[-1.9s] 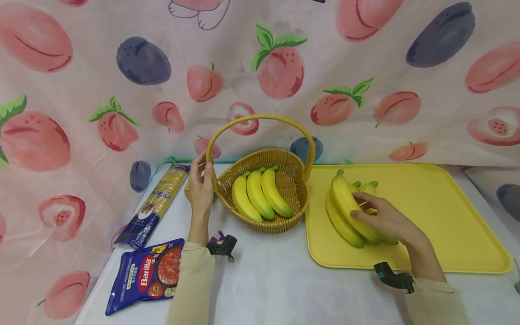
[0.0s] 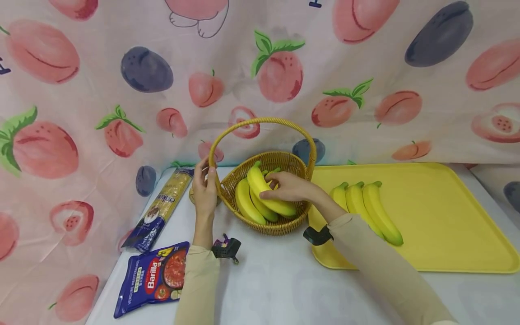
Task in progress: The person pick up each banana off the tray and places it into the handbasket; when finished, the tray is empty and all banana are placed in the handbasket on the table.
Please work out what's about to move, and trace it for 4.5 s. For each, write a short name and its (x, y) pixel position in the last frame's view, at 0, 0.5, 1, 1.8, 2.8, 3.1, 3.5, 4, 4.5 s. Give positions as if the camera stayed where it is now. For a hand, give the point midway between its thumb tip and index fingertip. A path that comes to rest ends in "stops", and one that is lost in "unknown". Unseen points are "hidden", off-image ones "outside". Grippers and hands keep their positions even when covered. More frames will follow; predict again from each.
yellow banana: (265, 195) (254, 199) (250, 206) (246, 209) stops
right hand: (264, 188) (253, 193) (246, 201) (244, 200) (284, 187) (295, 188) (312, 190) (335, 191) (359, 191)

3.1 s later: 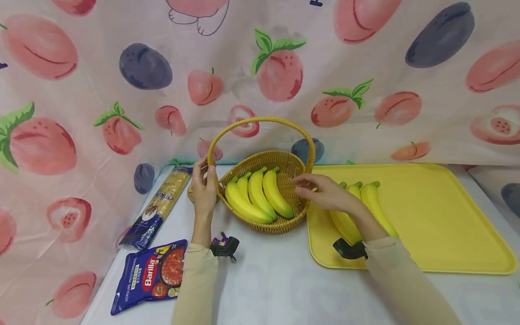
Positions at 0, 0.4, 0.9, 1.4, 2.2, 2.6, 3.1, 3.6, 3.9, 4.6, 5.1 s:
yellow banana: (376, 211) (376, 211) (376, 211) (376, 211) (377, 215) (379, 216) (378, 214) (369, 212) (361, 214) (324, 220) (285, 201)
right hand: (294, 188) (310, 190) (334, 192) (357, 192) (373, 201) (375, 203) (373, 201) (365, 201) (358, 203) (322, 212) (282, 193)

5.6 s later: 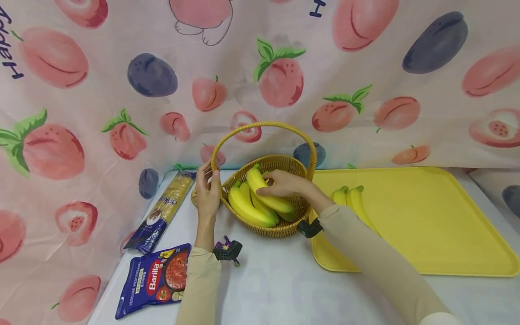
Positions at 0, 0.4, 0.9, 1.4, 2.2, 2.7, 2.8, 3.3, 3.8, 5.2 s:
yellow banana: (359, 211) (359, 211) (359, 211) (359, 211) (359, 211) (360, 221) (359, 220) (350, 217) (327, 221) (282, 192)
right hand: (261, 187) (256, 192) (260, 186) (287, 187) (348, 197) (357, 205) (357, 206) (350, 202) (326, 206) (278, 178)

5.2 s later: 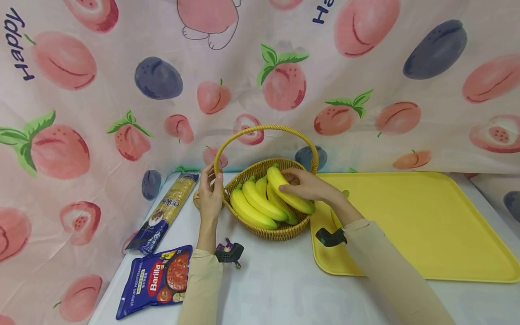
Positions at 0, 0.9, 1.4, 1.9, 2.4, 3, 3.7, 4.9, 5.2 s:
yellow banana: (285, 193) (274, 191) (275, 190) (285, 177) stops
yellow banana: (339, 218) (339, 218) (339, 218) (339, 218) (339, 218) (342, 218) (338, 218) (285, 192) (276, 189)
right hand: (280, 180) (267, 182) (281, 186) (290, 190) (334, 201) (345, 212) (343, 218) (290, 193) (279, 187)

